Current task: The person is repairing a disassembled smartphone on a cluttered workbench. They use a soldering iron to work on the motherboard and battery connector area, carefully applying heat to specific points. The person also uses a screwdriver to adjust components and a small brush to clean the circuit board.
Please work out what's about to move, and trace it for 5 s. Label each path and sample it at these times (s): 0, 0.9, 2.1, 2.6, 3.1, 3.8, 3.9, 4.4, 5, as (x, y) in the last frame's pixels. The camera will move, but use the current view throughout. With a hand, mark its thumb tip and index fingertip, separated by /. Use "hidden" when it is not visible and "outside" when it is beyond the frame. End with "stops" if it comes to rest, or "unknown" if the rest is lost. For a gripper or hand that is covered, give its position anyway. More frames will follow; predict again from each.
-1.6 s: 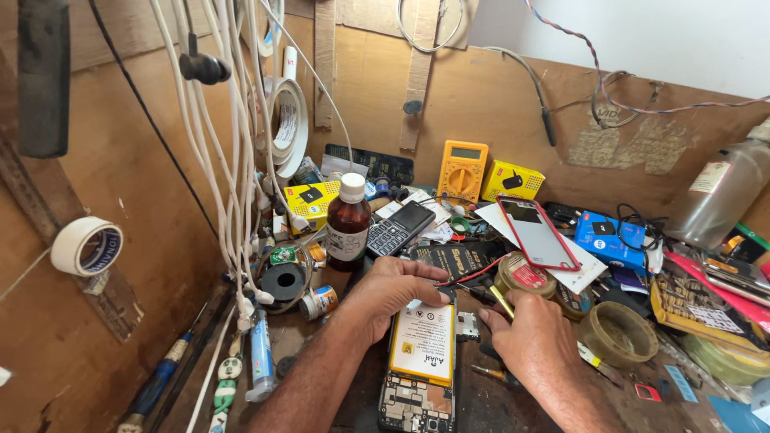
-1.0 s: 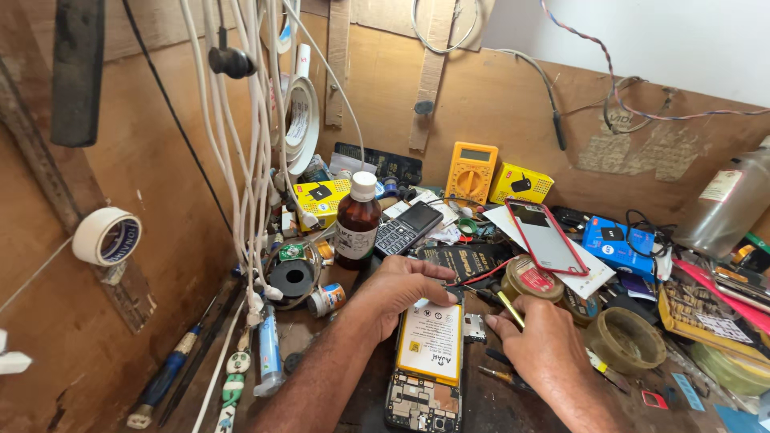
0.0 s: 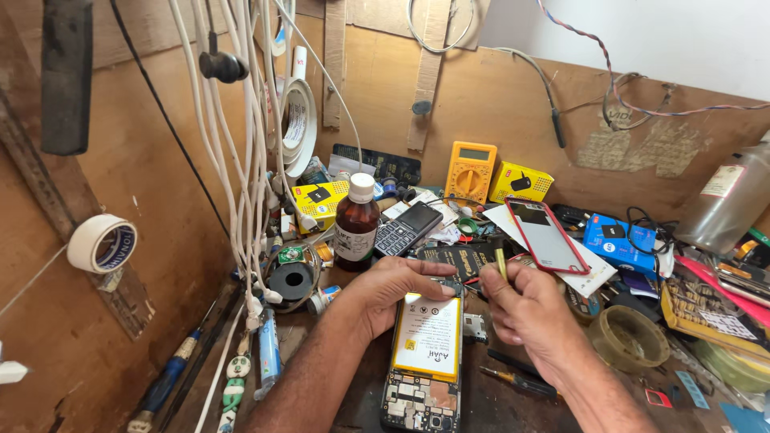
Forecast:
thin yellow screwdriver with black cap: (503, 271) (478, 278) (481, 283) (477, 279) (476, 280) (479, 280) (479, 280) (527, 250) (515, 265)
right hand: (487, 273)/(486, 289) (456, 283)/(452, 287) (464, 291)/(463, 295) (460, 286)/(458, 289) (456, 286)/(458, 287) (457, 286)/(454, 289) (456, 286)/(453, 288) (516, 254)/(506, 250) (510, 265)/(542, 239)

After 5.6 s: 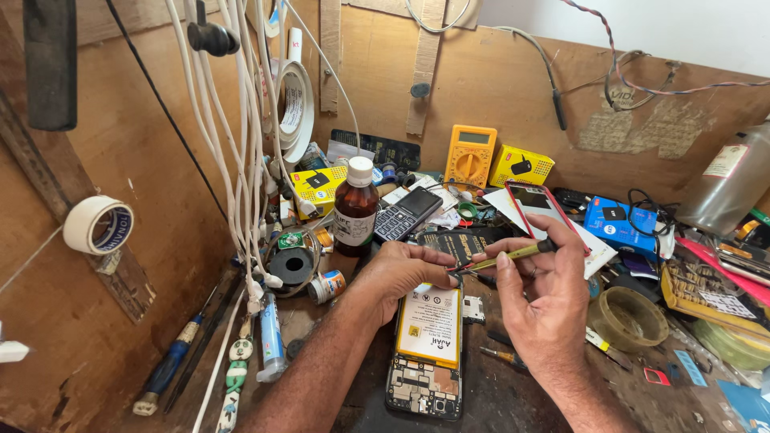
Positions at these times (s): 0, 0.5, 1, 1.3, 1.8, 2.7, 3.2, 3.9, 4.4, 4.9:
thin yellow screwdriver with black cap: (505, 257) (500, 259) (498, 257) (494, 254) (483, 245) (486, 244) (483, 241) (488, 238) (485, 238) (482, 252)
right hand: (503, 261)/(529, 218) (497, 262)/(523, 220) (492, 259)/(514, 224) (483, 253)/(508, 226) (466, 247)/(487, 225) (463, 244)/(493, 215) (475, 250)/(487, 216) (474, 247)/(489, 213) (471, 251)/(488, 218) (457, 250)/(492, 228)

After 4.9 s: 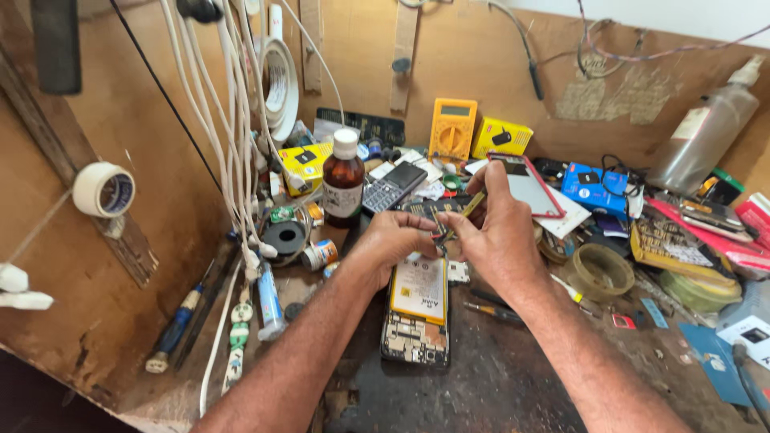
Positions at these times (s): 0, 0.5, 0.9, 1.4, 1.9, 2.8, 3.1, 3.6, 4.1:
opened smartphone with yellow-edged battery: (417, 301) (423, 306) (437, 305) (434, 297) (438, 268) (452, 207) (463, 204) (432, 203) (421, 204)
thin yellow screwdriver with black cap: (466, 212) (467, 210) (482, 213) (495, 212) (525, 229) (538, 256) (537, 247) (526, 239) hidden
metal motherboard cover plate with blue sticker: (457, 272) (457, 272) (457, 272) (457, 272) (457, 272) (457, 272) (457, 272) (457, 272) (444, 264)
left hand: (437, 246)/(436, 232) (436, 253)/(431, 232) (433, 264)/(440, 233) (434, 253)/(439, 225) (434, 216)/(431, 189) (415, 186)/(411, 177) (439, 208)/(437, 191) (434, 203)/(437, 189) (402, 170)/(421, 176)
right hand: (443, 212)/(475, 188) (448, 213)/(471, 188) (472, 220)/(488, 193) (484, 204)/(515, 177) (518, 202)/(505, 199) (544, 195)/(520, 220) (522, 211)/(513, 222) (491, 223)/(489, 225) (449, 279)/(456, 257)

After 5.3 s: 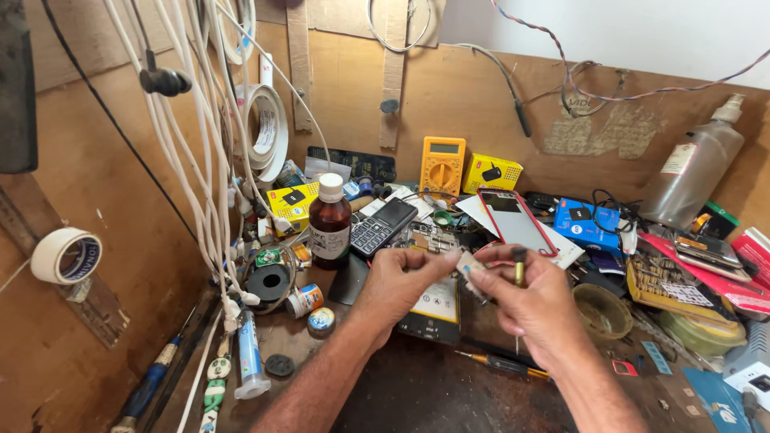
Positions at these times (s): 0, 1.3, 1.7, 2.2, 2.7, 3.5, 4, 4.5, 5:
opened smartphone with yellow-edged battery: (430, 291) (432, 307) (430, 308) (429, 310) (427, 314) (421, 315) (424, 322) stops
thin yellow screwdriver with black cap: (519, 289) (534, 276) (522, 279) (512, 278) (513, 282) (505, 300) stops
metal motherboard cover plate with blue sticker: (474, 275) (454, 258) (446, 265) (444, 264) (443, 269) (437, 271) (438, 273) (444, 271) (444, 272)
left hand: (450, 259)/(451, 272) (439, 286)/(442, 251) (439, 287)/(445, 252) (436, 279)/(439, 248) (435, 253)/(439, 246) (428, 256)/(438, 243) (446, 270)/(447, 251) (440, 268)/(438, 249) (430, 263)/(442, 253)
right hand: (478, 277)/(481, 262) (488, 257)/(489, 253) (474, 265)/(479, 260) (461, 272)/(478, 258) (475, 260)/(474, 268) (472, 260)/(474, 270) (468, 267)/(474, 276) (458, 282)/(470, 275) (464, 281)/(473, 276)

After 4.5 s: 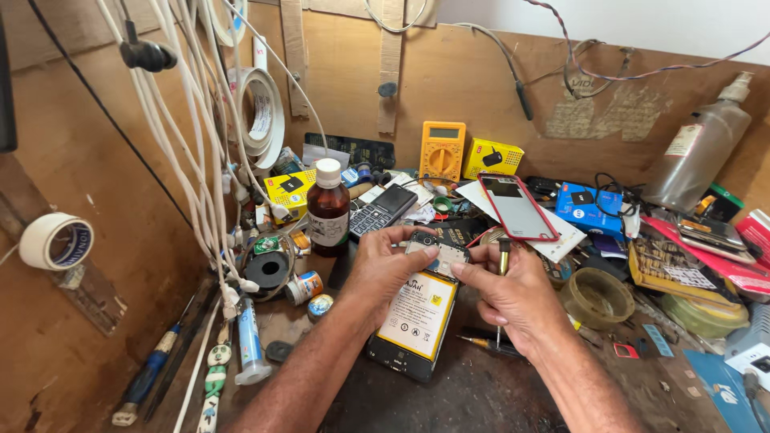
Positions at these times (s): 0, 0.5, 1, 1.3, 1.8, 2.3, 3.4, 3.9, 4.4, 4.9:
opened smartphone with yellow-edged battery: (419, 306) (424, 308) (426, 309) (424, 309) (423, 308) (429, 309) (432, 314) (433, 314) (427, 316) (427, 319)
thin yellow screwdriver with black cap: (502, 289) (505, 290) (506, 290) (506, 289) (511, 282) (500, 267) (492, 267) (534, 262) (538, 267) (535, 270)
metal motherboard cover plate with blue sticker: (439, 255) (440, 257) (440, 257) (434, 257) (432, 256) (433, 260) (445, 263) (477, 241) (483, 238) (480, 244)
left hand: (436, 254)/(435, 235) (427, 249)/(439, 239) (439, 256)/(439, 243) (432, 257)/(432, 242) (430, 256)/(434, 243) (431, 282)/(435, 240) (427, 249)/(443, 242) (430, 235)/(445, 244) (442, 280)/(436, 247) (442, 282)/(436, 249)
right hand: (456, 268)/(468, 261) (462, 267)/(470, 262) (463, 268)/(473, 260) (468, 259)/(470, 258) (494, 243)/(477, 255) (476, 256)/(470, 260) (447, 282)/(469, 244) (503, 237)/(511, 227) (509, 236)/(513, 236) (508, 237)/(511, 238)

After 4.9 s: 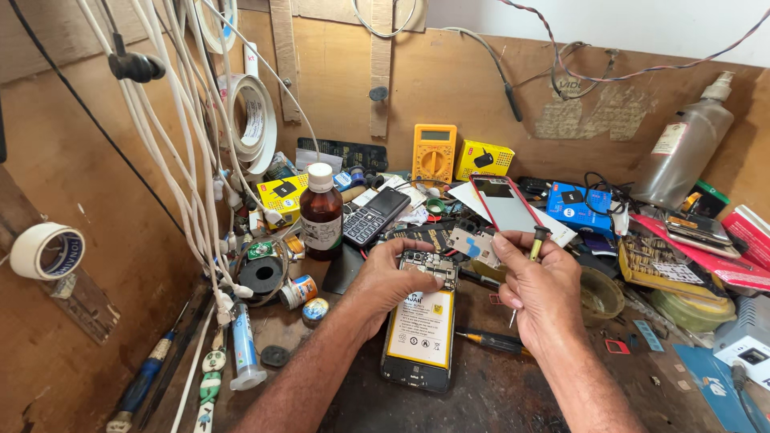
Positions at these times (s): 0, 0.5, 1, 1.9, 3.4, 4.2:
thin yellow screwdriver with black cap: (528, 272) (524, 273) (524, 267) (488, 267) (479, 270) (485, 269)
metal motherboard cover plate with blue sticker: (474, 247) (470, 252) (467, 261) (460, 289) stops
left hand: (437, 285)/(431, 252) (439, 285)/(431, 252) (422, 268)/(429, 249) (413, 254)/(426, 246) stops
right hand: (501, 239)/(504, 240) (496, 244)/(499, 244) (488, 252)/(494, 248) (458, 258)/(458, 263) (451, 261)/(452, 278) (452, 269)/(459, 271)

